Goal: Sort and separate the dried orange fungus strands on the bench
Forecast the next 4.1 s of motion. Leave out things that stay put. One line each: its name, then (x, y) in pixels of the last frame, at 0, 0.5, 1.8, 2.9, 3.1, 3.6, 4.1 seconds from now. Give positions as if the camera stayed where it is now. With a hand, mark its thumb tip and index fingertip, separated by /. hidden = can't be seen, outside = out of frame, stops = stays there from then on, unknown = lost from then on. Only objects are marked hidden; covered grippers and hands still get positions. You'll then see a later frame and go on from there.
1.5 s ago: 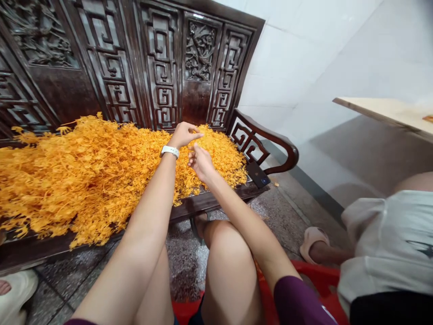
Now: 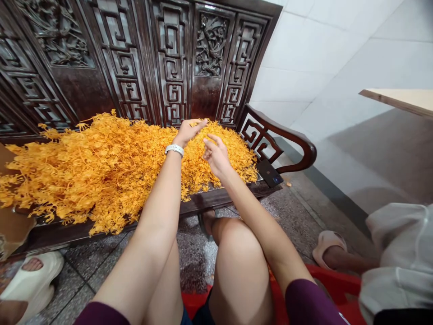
branching orange fungus sprig: (196, 126) (176, 123) hidden (173, 122) (177, 118) (193, 141) (194, 139)
left hand: (209, 118)/(204, 128) (182, 110)/(182, 122) unknown
right hand: (203, 139)/(207, 136) (188, 209)/(191, 207) (203, 142)/(206, 148) (197, 188)/(192, 182) (206, 145)/(209, 149) (201, 146)/(209, 140) (202, 144)/(203, 150)

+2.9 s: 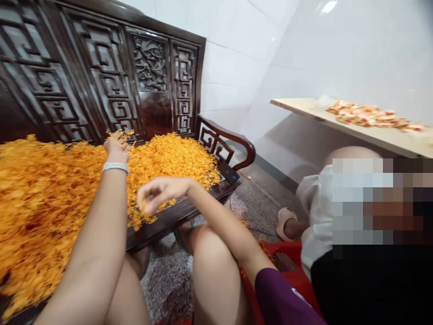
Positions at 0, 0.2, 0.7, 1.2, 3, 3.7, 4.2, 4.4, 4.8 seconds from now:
branching orange fungus sprig: (120, 137) (124, 133) (143, 154) (145, 152) hidden (144, 145) (130, 140) (142, 148) (151, 148)
left hand: (118, 132)/(119, 137) (121, 124)/(122, 132) (155, 149)/(150, 150) (161, 139)/(158, 139) unknown
right hand: (146, 205)/(142, 200) (159, 157)/(162, 160) (153, 159)/(162, 151) (153, 156)/(156, 163) (169, 144)/(164, 152) (134, 183)/(146, 179) (176, 139)/(164, 143) (159, 144)/(155, 150) (152, 149)/(158, 150)

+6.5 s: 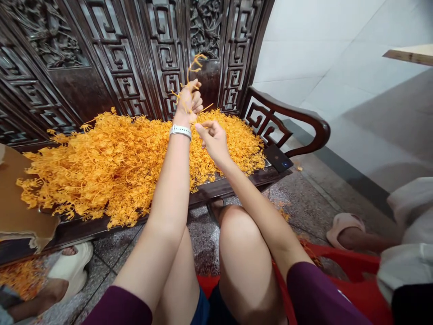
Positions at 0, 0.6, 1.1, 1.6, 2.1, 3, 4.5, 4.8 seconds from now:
branching orange fungus sprig: (192, 93) (177, 95) (173, 95) (190, 106) (169, 107) (208, 134) (204, 128) (193, 117)
left hand: (191, 73)/(198, 88) (174, 81)/(178, 91) (189, 86)/(194, 93) (198, 99)/(197, 105) (174, 104)/(171, 110) (209, 123)/(207, 130) (210, 121)/(205, 128) (198, 114)/(194, 122)
right hand: (196, 123)/(202, 128) (186, 183)/(187, 184) (200, 129)/(204, 125) (200, 138)/(202, 142) (219, 168)/(214, 169) (217, 154)/(219, 162) (243, 297)/(247, 283) (252, 160)/(255, 158)

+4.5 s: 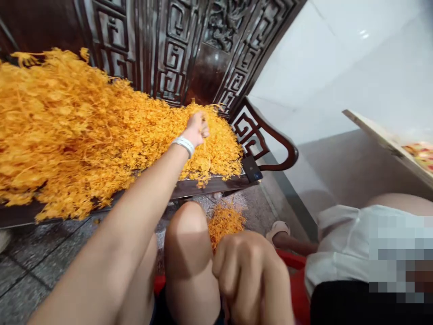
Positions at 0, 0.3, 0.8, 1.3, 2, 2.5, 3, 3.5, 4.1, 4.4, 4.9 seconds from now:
branching orange fungus sprig: (201, 117) (192, 101) (200, 87) (199, 79) (184, 75) (194, 79) (184, 80) (170, 77) (187, 87) (174, 90) (166, 90)
left hand: (209, 112)/(203, 118) (198, 100)/(192, 107) (209, 84)/(202, 88) (208, 80)/(200, 87) (196, 72)/(186, 79) (203, 70)/(198, 75) (187, 77)/(184, 81) (177, 72)/(172, 75) (191, 87)/(191, 87) (176, 91)/(172, 94) (172, 88)/(171, 91)
right hand: (223, 312)/(229, 296) (248, 167)/(250, 166) (219, 153)/(209, 154) (235, 159)/(235, 164) (221, 162)/(216, 160) (220, 158)/(214, 171) (190, 302)/(212, 287) (239, 159)/(217, 169) (200, 147)/(209, 158) (207, 174)/(210, 188) (255, 150)/(228, 145)

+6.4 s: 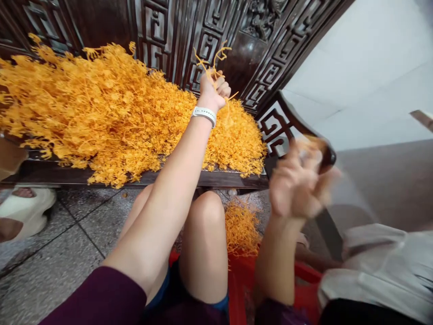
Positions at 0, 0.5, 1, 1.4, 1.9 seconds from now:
branching orange fungus sprig: (215, 73) (236, 81) (205, 80) (220, 88) (215, 95)
left hand: (215, 67)/(214, 73) (236, 80)/(234, 87) (202, 77)/(201, 88) (224, 83)/(218, 90) (218, 93)/(215, 100)
right hand: (296, 159)/(283, 160) (251, 132)/(249, 144) (251, 321)/(257, 292) (258, 153)/(265, 161) (238, 159)/(238, 167)

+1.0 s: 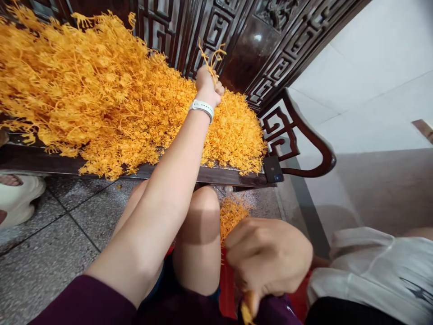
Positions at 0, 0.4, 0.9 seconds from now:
branching orange fungus sprig: (212, 67) (228, 78) (221, 86)
left hand: (209, 63)/(207, 75) (233, 72)/(226, 80) (224, 83)/(222, 90)
right hand: outside/(261, 302) (264, 152)/(271, 161) (241, 157)/(241, 165)

